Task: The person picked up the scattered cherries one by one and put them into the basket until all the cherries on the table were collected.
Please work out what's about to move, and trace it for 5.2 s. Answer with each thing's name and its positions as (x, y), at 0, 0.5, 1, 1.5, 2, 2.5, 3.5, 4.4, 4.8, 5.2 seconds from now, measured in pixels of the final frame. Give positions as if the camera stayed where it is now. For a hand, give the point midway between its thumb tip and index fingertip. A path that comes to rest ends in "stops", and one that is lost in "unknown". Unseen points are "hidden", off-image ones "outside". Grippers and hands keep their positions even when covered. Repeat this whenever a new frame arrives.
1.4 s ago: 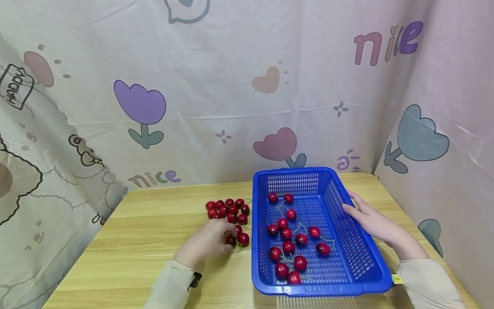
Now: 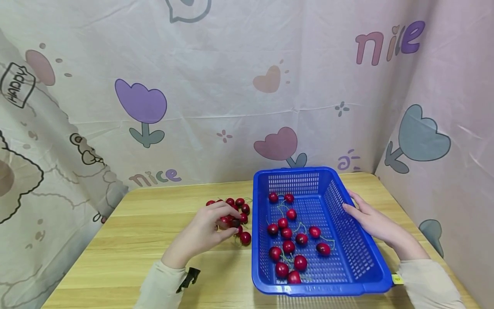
dark red cherry: (234, 222) (256, 221) (291, 232) (304, 248) stops
red cherry: (211, 203) (211, 203) (211, 203) (211, 203) (211, 203) (211, 203) (212, 202) (210, 198) (210, 194) (222, 187)
left hand: (234, 228) (258, 229) (293, 240) (290, 238) (246, 206) (212, 201) (209, 205) (207, 204) (208, 197) (219, 190)

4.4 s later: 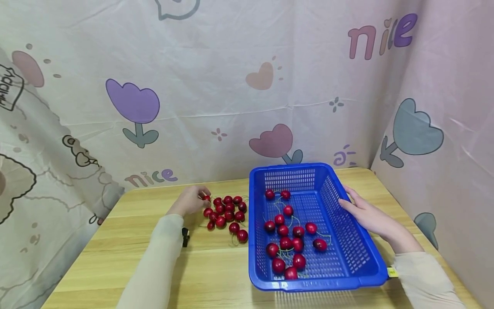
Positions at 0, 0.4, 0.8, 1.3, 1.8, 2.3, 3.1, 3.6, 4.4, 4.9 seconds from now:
red cherry: (206, 197) (206, 193) (217, 186) (246, 183) (271, 198) (269, 224) stops
left hand: (204, 203) (204, 196) (215, 189) (245, 187) (272, 205) (275, 208) (235, 198) (220, 212) (218, 225) (218, 230)

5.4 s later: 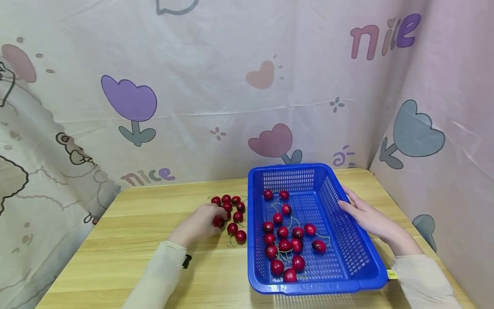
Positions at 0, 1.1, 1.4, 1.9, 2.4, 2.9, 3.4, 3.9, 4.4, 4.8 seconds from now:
red cherry: (218, 221) (250, 205) (265, 215) (280, 233) (286, 244) (289, 258) stops
left hand: (217, 228) (251, 212) (266, 223) (282, 243) (288, 252) (277, 246) (259, 239) (235, 231) (228, 232) (238, 238)
right hand: (338, 194) (339, 193) (339, 194) (339, 193) (339, 193) (339, 194) (339, 194) (347, 204) (346, 212) (347, 210)

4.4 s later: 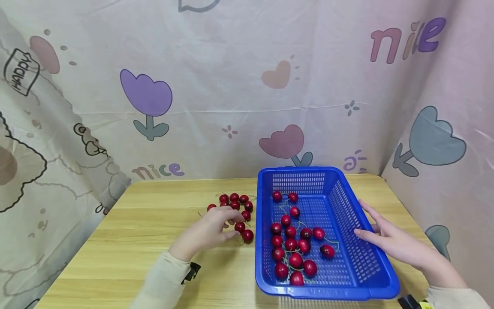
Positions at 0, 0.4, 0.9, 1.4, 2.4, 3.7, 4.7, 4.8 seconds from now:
red cherry: (248, 236) (248, 236) (247, 238) (247, 234) (251, 225) (340, 253) (335, 264) (335, 264)
left hand: (236, 231) (245, 237) (248, 242) (248, 240) (254, 233) (342, 267) (308, 232) (298, 225)

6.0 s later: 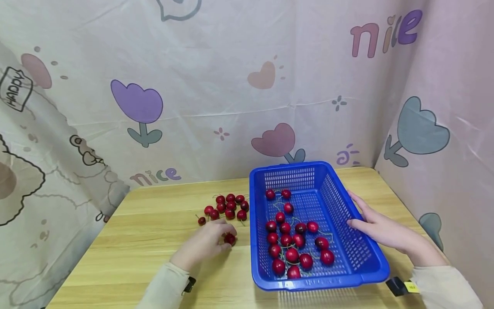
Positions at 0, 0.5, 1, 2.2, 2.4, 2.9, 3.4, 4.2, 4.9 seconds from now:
red cherry: (229, 239) (227, 238) (229, 227) (268, 195) (271, 196) (274, 211) stops
left hand: (228, 243) (227, 243) (229, 233) (271, 202) (273, 202) (274, 203) (260, 191) (215, 200) (202, 216)

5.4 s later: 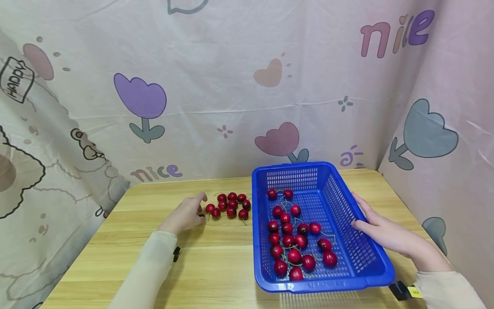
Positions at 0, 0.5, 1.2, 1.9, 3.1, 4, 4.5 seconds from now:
small dark red cherry: (201, 215) (200, 211) (223, 193) (262, 190) (271, 211) stops
left hand: (200, 214) (197, 218) (221, 198) (261, 195) (263, 196) (251, 199) (222, 198)

